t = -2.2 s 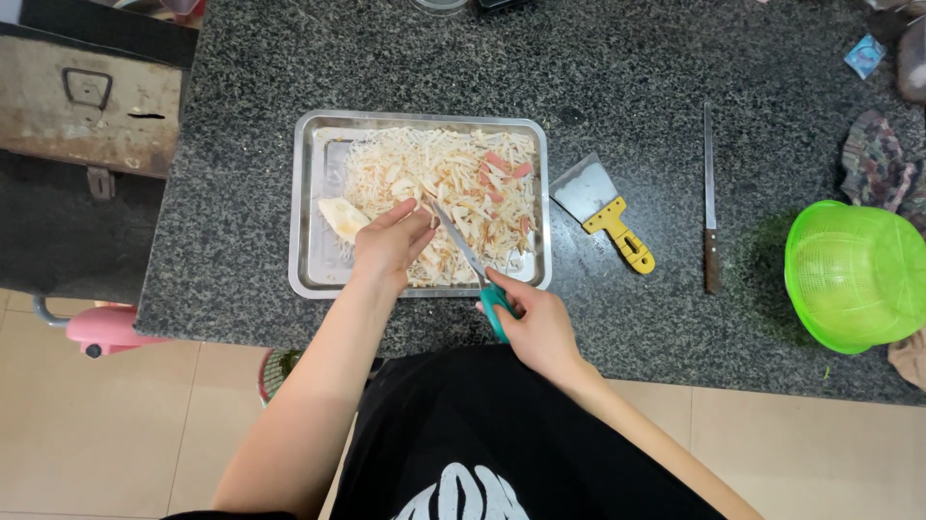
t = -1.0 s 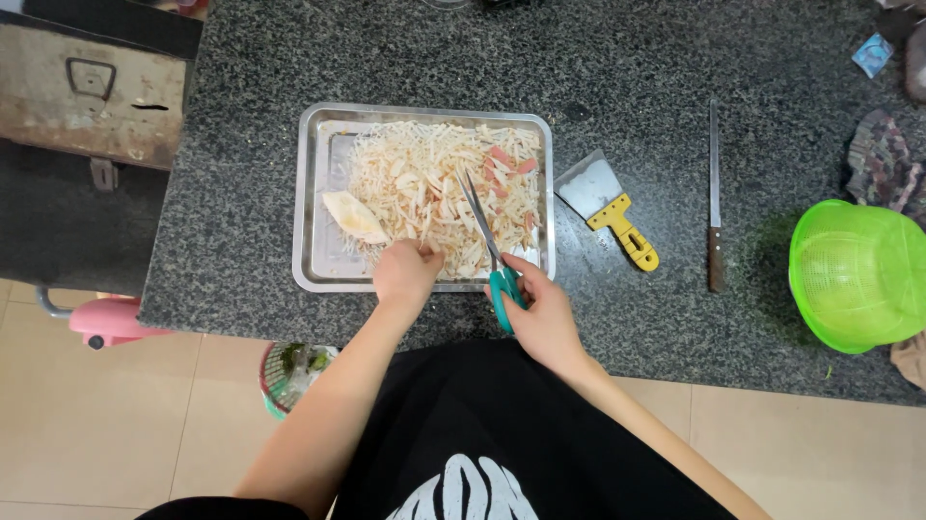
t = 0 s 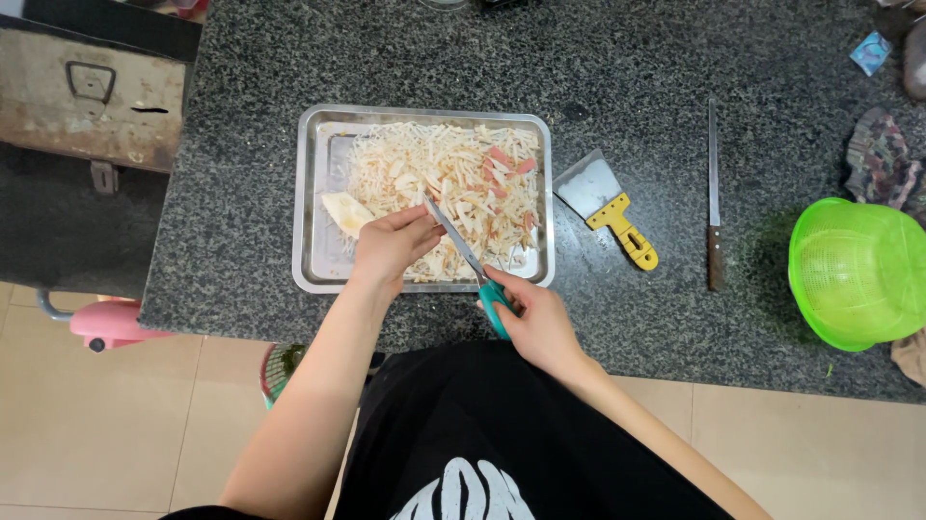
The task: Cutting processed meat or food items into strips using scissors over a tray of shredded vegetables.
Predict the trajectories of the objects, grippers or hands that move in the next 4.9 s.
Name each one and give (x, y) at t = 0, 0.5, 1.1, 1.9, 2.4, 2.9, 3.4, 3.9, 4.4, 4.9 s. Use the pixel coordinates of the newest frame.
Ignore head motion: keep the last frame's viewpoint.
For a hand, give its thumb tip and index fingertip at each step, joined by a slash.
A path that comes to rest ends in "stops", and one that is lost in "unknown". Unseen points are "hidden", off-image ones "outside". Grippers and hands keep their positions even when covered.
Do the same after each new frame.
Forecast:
large pale fish cake piece: (346, 212) (346, 212) (346, 212) (346, 212) (346, 212) (346, 212) (346, 212) (352, 219) (372, 198) (428, 208)
left hand: (430, 220)/(424, 211) (426, 217)/(417, 209) (422, 217)/(410, 206) (396, 239)/(400, 237) (407, 242)/(401, 252) (407, 242)/(403, 247) (328, 217)/(290, 214) (335, 203)/(324, 211) (352, 185)/(341, 184) (411, 195)/(395, 192)
right hand: (494, 312)/(483, 273) (487, 314)/(485, 269) (499, 311)/(488, 271) (488, 303)/(496, 262) (492, 305)/(494, 263) (492, 308)/(492, 266) (491, 310)/(491, 269) (491, 310)/(489, 268) (467, 307)/(475, 266) (461, 317)/(474, 272)

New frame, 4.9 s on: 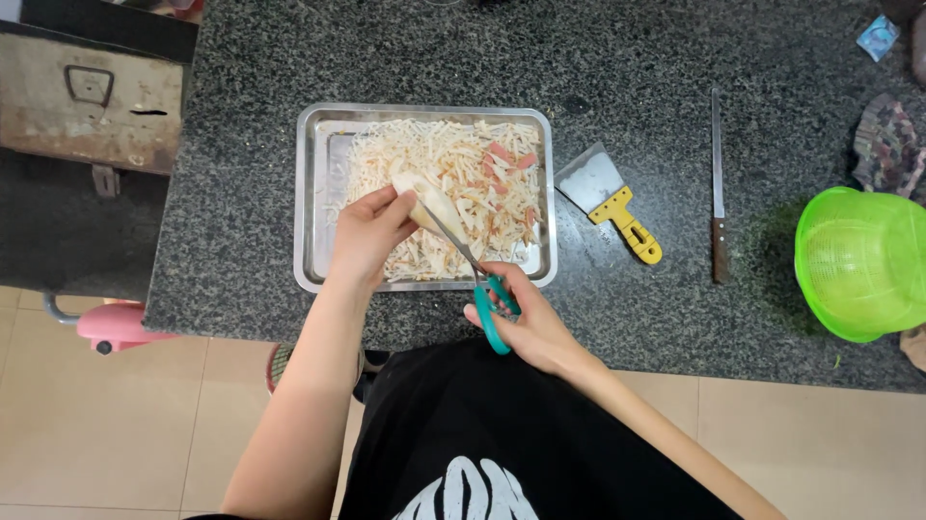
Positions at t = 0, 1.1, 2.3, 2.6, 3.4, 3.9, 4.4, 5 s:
teal-handled scissors: (476, 269) (485, 273) (504, 262) (493, 267) (486, 270) stops
large pale fish cake piece: (428, 207) (440, 221) (353, 216) stops
pale fish cake slice: hidden hidden (429, 241) (444, 201) (445, 222) (443, 220) stops
left hand: (413, 193)/(397, 190) (433, 204)/(425, 201) (428, 251)/(424, 241) (446, 217)/(441, 215) (449, 218)/(444, 213) (449, 219)/(443, 213) (443, 216)/(436, 205) (437, 219)/(428, 201)
right hand: (464, 315)/(478, 269) (476, 304)/(483, 266) (494, 282)/(500, 263) (483, 294)/(494, 258) (477, 300)/(486, 266) (479, 302)/(485, 269) (475, 304)/(484, 266) (484, 308)/(489, 271)

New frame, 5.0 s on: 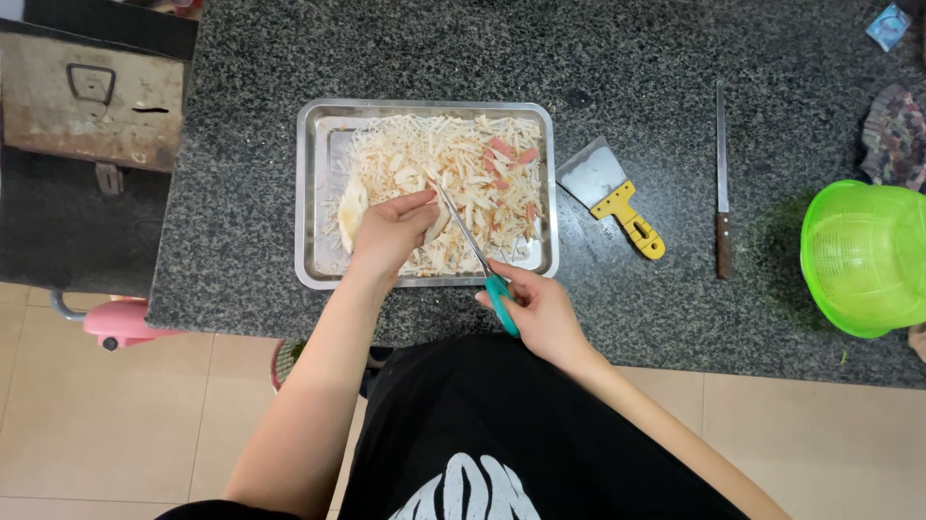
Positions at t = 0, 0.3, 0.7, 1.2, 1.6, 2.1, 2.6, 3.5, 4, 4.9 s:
teal-handled scissors: (486, 270) (479, 265) (482, 268) (480, 268) (484, 270) (500, 253) (501, 254) (482, 270) (502, 250) (490, 265)
thin fish cake strip: hidden hidden hidden hidden hidden hidden (437, 223) (430, 204) hidden hidden
left hand: (437, 214)/(428, 195) (436, 217)/(422, 190) (431, 214)/(409, 185) (427, 214)/(402, 184) (425, 213)/(400, 185) (423, 226)/(422, 204) (437, 234)/(432, 234) (429, 210)/(427, 214) (444, 210)/(434, 203) (433, 195)/(431, 204)
right hand: (485, 303)/(490, 265) (472, 308)/(482, 264) (476, 306)/(483, 265) (477, 308)/(483, 265) (485, 305)/(484, 268) (483, 287)/(501, 252) (489, 286)/(505, 255) (494, 308)/(484, 270) (489, 289)/(505, 258) (501, 299)/(491, 261)

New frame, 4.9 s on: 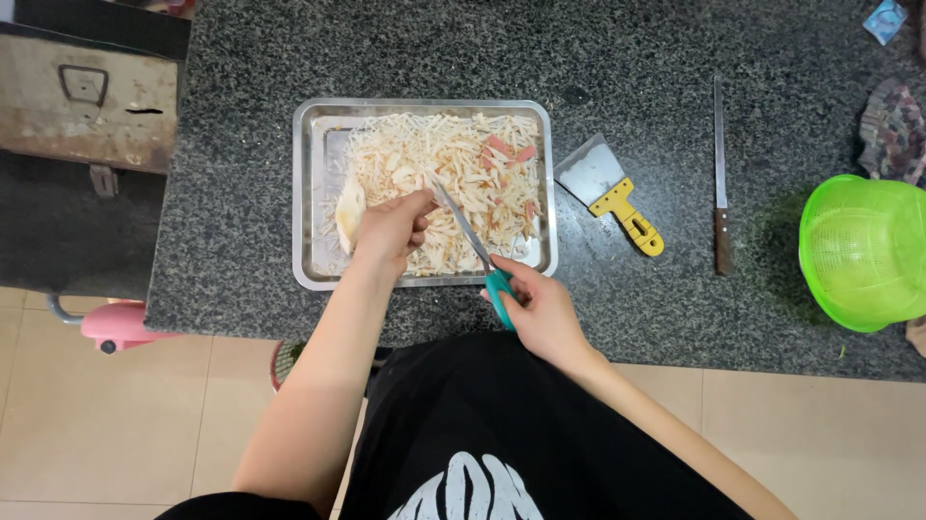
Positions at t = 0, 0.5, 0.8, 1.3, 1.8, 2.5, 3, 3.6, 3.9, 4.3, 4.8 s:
large pale fish cake piece: (349, 212) (349, 212) (349, 212) (349, 212) (349, 212) (355, 213) (367, 221) (411, 188) (435, 199) (443, 204) (433, 199)
left hand: (429, 195)/(428, 204) (435, 201)/(430, 209) (435, 201)/(429, 209) (433, 198)/(428, 200) (425, 207)/(419, 197) (341, 224)/(346, 227) (359, 211)/(346, 212) (398, 187)/(395, 188) (422, 194)/(410, 181) (432, 199)/(421, 185) (419, 192)/(408, 181)
right hand: (499, 298)/(488, 260) (492, 301)/(490, 259) (499, 299)/(488, 259) (495, 301)/(486, 261) (483, 289)/(494, 252) (484, 291)/(495, 258) (485, 292)/(493, 255) (465, 310)/(479, 264) stops

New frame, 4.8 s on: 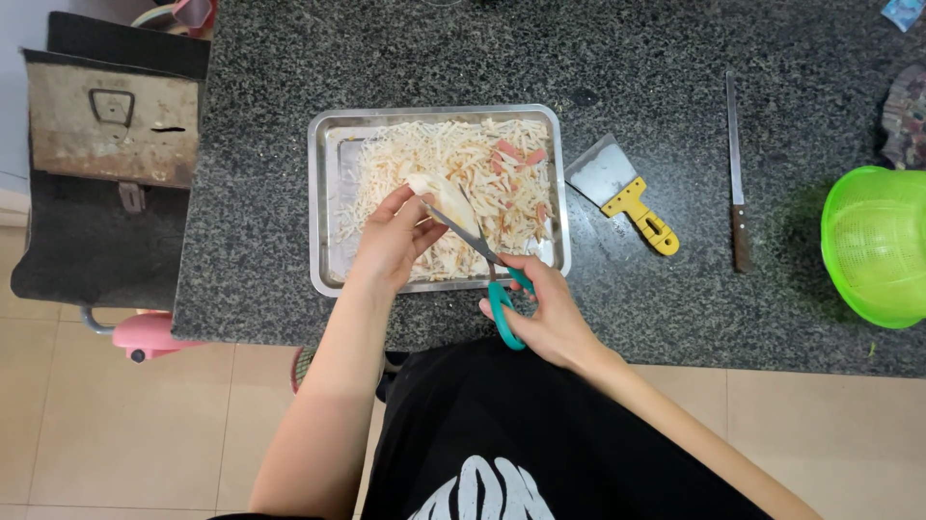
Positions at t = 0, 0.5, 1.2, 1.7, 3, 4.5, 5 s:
teal-handled scissors: (491, 259) (491, 264) (493, 259) (496, 265) (590, 236) (501, 259) (500, 258)
large pale fish cake piece: (446, 204) (446, 205) (458, 207) (471, 240) (375, 243) stops
long fish cake slice: hidden hidden hidden (491, 237) hidden (465, 204) (462, 207)
left hand: (432, 197)/(421, 186) (430, 196)/(421, 186) (447, 207)/(438, 197) (460, 220)/(451, 215) (517, 265)/(503, 260) (470, 228)/(450, 200) (466, 228)/(447, 203)
right hand: (481, 309)/(500, 254) (487, 309)/(497, 265) (487, 302)/(497, 259) (491, 300)/(502, 267) (578, 244)/(574, 233) (498, 301)/(505, 265) (495, 302)/(505, 264)

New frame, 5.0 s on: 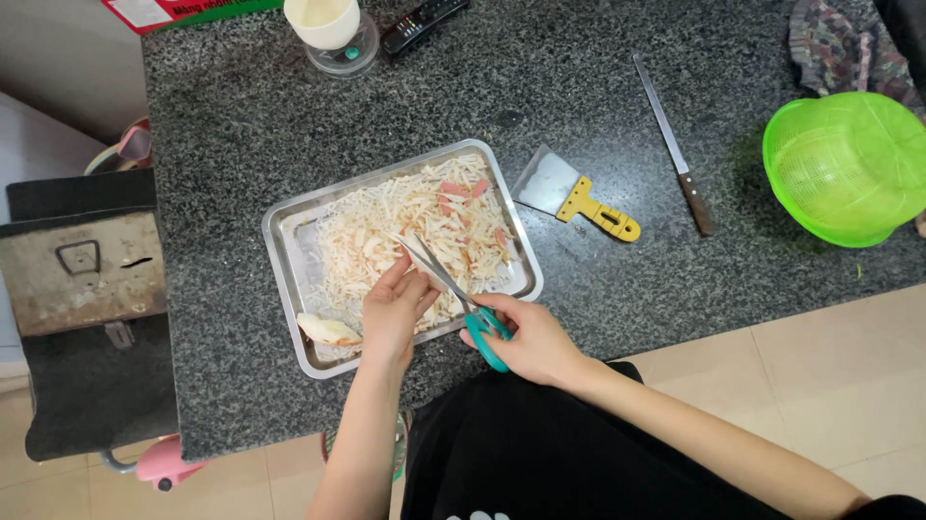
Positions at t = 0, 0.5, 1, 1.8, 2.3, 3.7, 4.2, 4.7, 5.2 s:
long fish cake slice: (420, 257) (417, 259) (417, 266) (414, 264) (408, 271) (412, 267) (412, 269) (412, 267) (397, 262)
left hand: (427, 278)/(407, 256) (422, 280)/(406, 259) (417, 281)/(401, 261) (423, 274)/(407, 258) (416, 276)/(409, 259) (410, 273)/(399, 258) (405, 270)/(394, 257) (404, 268)/(394, 255) (399, 267)/(380, 251)

